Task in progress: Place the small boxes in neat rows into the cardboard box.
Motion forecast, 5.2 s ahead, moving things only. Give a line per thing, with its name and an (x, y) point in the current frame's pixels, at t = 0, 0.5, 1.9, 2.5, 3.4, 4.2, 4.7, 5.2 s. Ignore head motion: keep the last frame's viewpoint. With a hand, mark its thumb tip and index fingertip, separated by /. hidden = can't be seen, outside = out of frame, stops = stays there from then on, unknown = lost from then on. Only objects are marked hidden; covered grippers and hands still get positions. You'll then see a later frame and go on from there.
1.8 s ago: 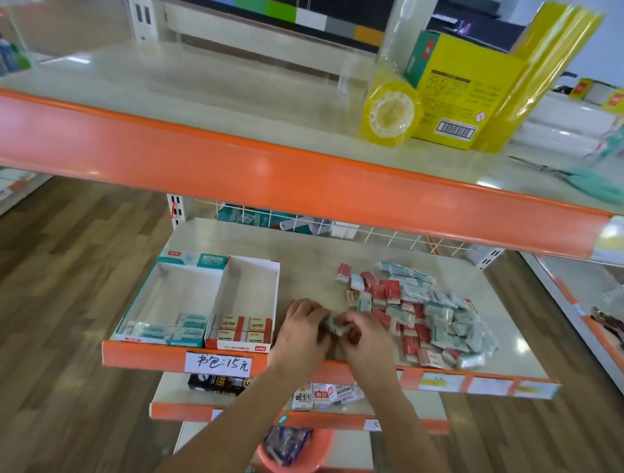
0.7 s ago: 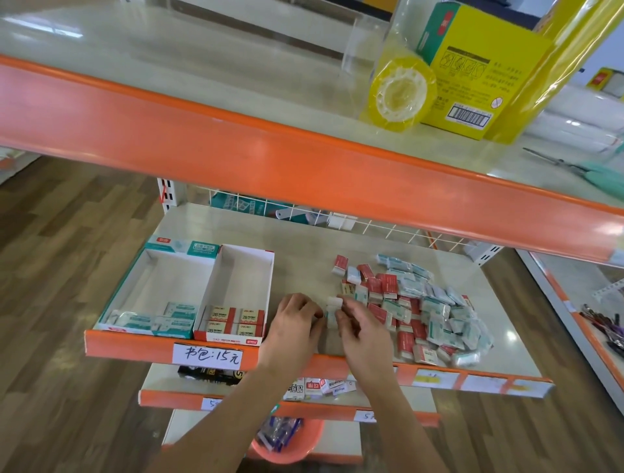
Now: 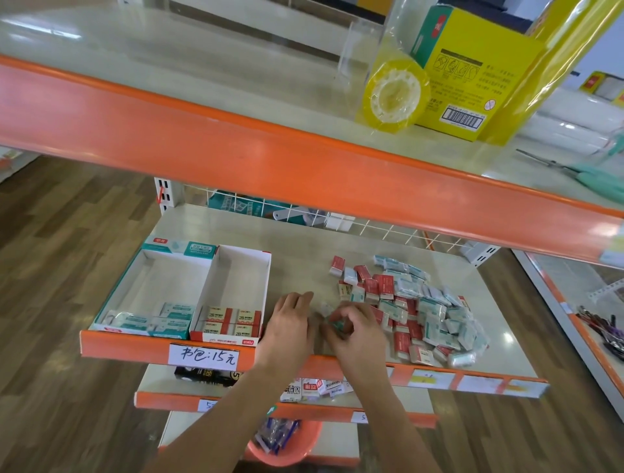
small teal and white eraser box: (336, 324) (332, 317) (220, 288) (153, 298) (137, 306) (141, 305) stops
left hand: (312, 312)/(313, 292) (309, 321)/(314, 309) (166, 286)/(175, 262) (104, 305)/(113, 267) (111, 297)/(113, 267) (147, 287)/(151, 257) (241, 291)/(248, 274) (312, 317)/(324, 302)
right hand: (323, 327)/(332, 323) (327, 323)/(334, 295) (211, 298)/(213, 273) (136, 305)/(140, 288) (142, 297)/(132, 284) (163, 279)/(163, 269) (283, 285)/(280, 276) (349, 314)/(353, 296)

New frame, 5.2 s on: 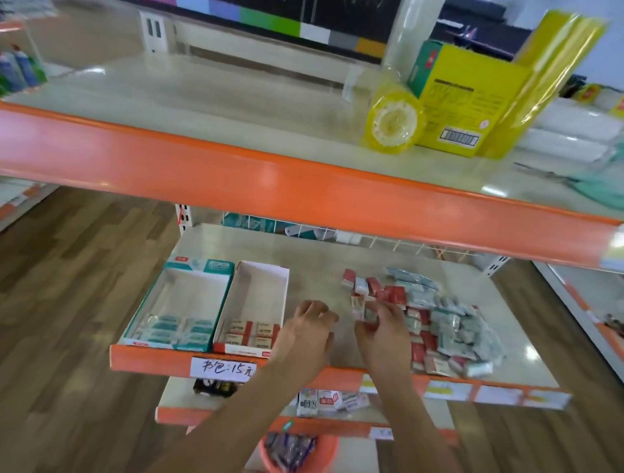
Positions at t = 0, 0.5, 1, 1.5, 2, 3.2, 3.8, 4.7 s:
small teal and white eraser box: (371, 311) (363, 309) (340, 320) (341, 322) (343, 323) (338, 327) (334, 306) (196, 306)
left hand: (326, 330)/(337, 315) (326, 339)/(329, 319) (328, 331)/(320, 302) (329, 333)/(321, 311) (330, 335)/(325, 311) (324, 331)/(326, 310) (311, 325)/(321, 288) (173, 318)/(170, 272)
right hand: (362, 326)/(366, 308) (359, 318)/(360, 303) (346, 327)/(340, 313) (338, 334)/(347, 306) (342, 337)/(344, 311) (338, 338)/(339, 318) (330, 313)/(335, 294) (202, 308)/(201, 292)

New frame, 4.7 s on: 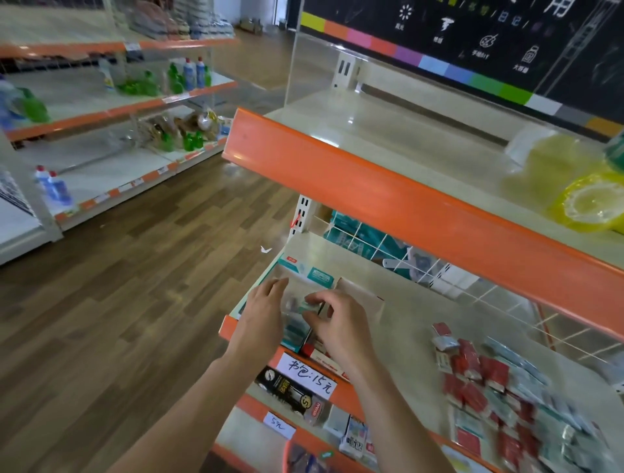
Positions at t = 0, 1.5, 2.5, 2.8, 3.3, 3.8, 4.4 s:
small red and cream eraser box: hidden hidden (448, 383) (443, 380) (431, 381) (426, 378) (423, 359)
left hand: (278, 311)/(287, 270) (375, 338)/(387, 313) (413, 386)/(422, 357) (419, 389)/(425, 360) (419, 386)/(422, 368) (412, 378)/(423, 354) (405, 350)/(419, 325)
right hand: (304, 311)/(307, 296) (410, 348)/(408, 339) (450, 388)/(457, 373) (453, 386)/(453, 360) (434, 387)/(438, 367) (424, 391)/(430, 367) (415, 366)/(422, 354)

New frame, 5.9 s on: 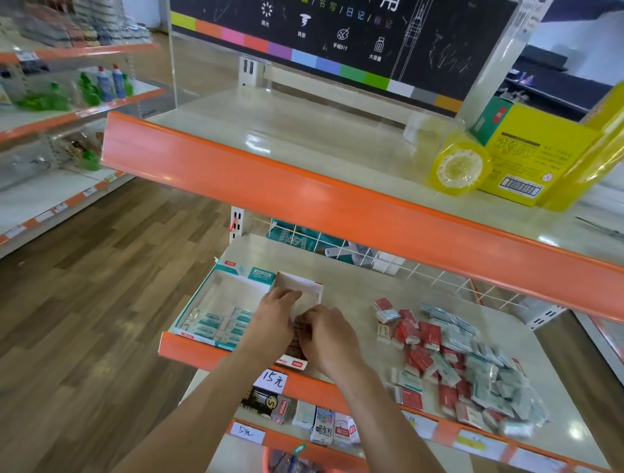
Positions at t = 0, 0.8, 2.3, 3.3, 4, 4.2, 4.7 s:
small red and cream eraser box: (383, 333) (383, 334) (371, 349) (371, 343) (368, 347) (369, 347) (373, 340)
left hand: (285, 313)/(299, 289) (346, 332)/(366, 319) (360, 351)/(367, 333) (360, 352)/(364, 331) (361, 350)/(363, 334) (360, 350)/(363, 332) (364, 336)/(368, 310)
right hand: (307, 325)/(295, 317) (373, 345)/(380, 323) (370, 357)/(372, 342) (373, 353)/(377, 334) (374, 361)/(373, 340) (371, 357)/(373, 335) (371, 348)/(375, 326)

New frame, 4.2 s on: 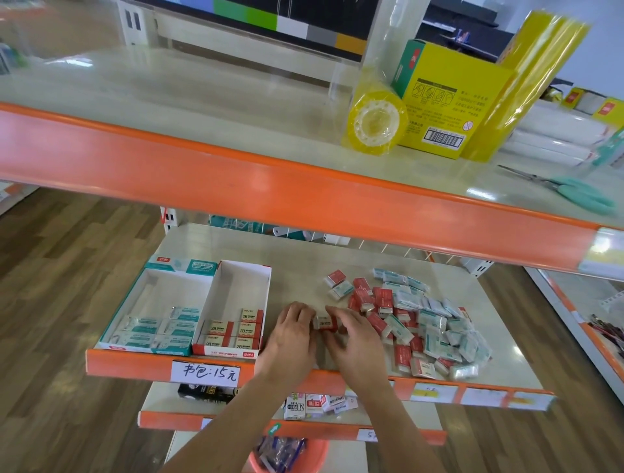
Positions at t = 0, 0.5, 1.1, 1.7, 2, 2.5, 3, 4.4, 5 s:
small red and cream eraser box: (325, 322) (327, 315) (273, 301) (228, 308) (222, 310) (225, 308) (222, 307) hidden (226, 313)
left hand: (314, 327)/(316, 309) (314, 314)/(317, 286) (237, 316)/(239, 293) (206, 308)/(206, 285) (205, 308)/(205, 285) (203, 304)/(209, 277) (205, 297)/(209, 269) (246, 323)/(250, 299) (331, 343)/(340, 332)
right hand: (326, 332)/(327, 310) (325, 323)/(328, 301) (271, 306)/(275, 297) (225, 308)/(230, 303) (231, 311)/(222, 307) (222, 309)/(217, 306) (222, 307)/(221, 303) (272, 323)/(266, 306) (352, 354)/(357, 338)

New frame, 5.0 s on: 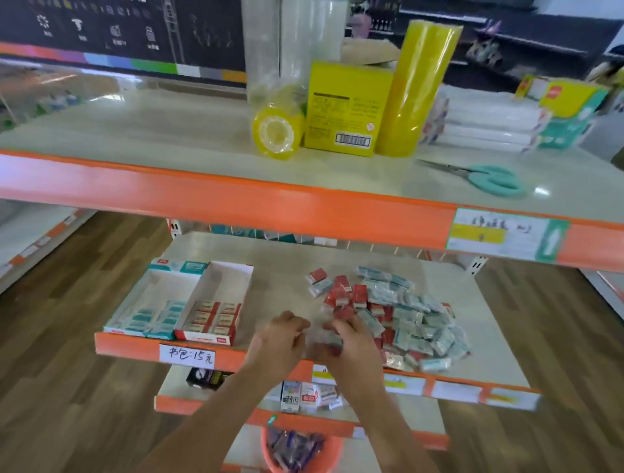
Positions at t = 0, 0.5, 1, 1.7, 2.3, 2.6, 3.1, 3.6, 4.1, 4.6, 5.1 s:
small teal and white eraser box: (327, 337) (329, 333) (325, 329) (322, 330) (321, 328) (318, 328) (321, 317) (275, 302) (213, 300) (167, 296) (148, 294)
left hand: (299, 333)/(310, 324) (310, 332)/(318, 321) (312, 327)/(314, 314) (306, 317)/(295, 330) (303, 324)/(311, 313) (307, 331)/(311, 316) (297, 323)/(304, 296) (240, 310)/(242, 288) (176, 310)/(177, 288) (144, 304)/(149, 275) (141, 301)/(143, 267)
right hand: (315, 343)/(323, 329) (320, 335)/(328, 323) (342, 339)/(330, 324) (319, 337)/(326, 321) (323, 334)/(327, 321) (318, 336)/(324, 322) (320, 326)/(326, 306) (271, 309)/(278, 289) (208, 307)/(212, 286) (162, 301)/(168, 283) (149, 295)/(155, 283)

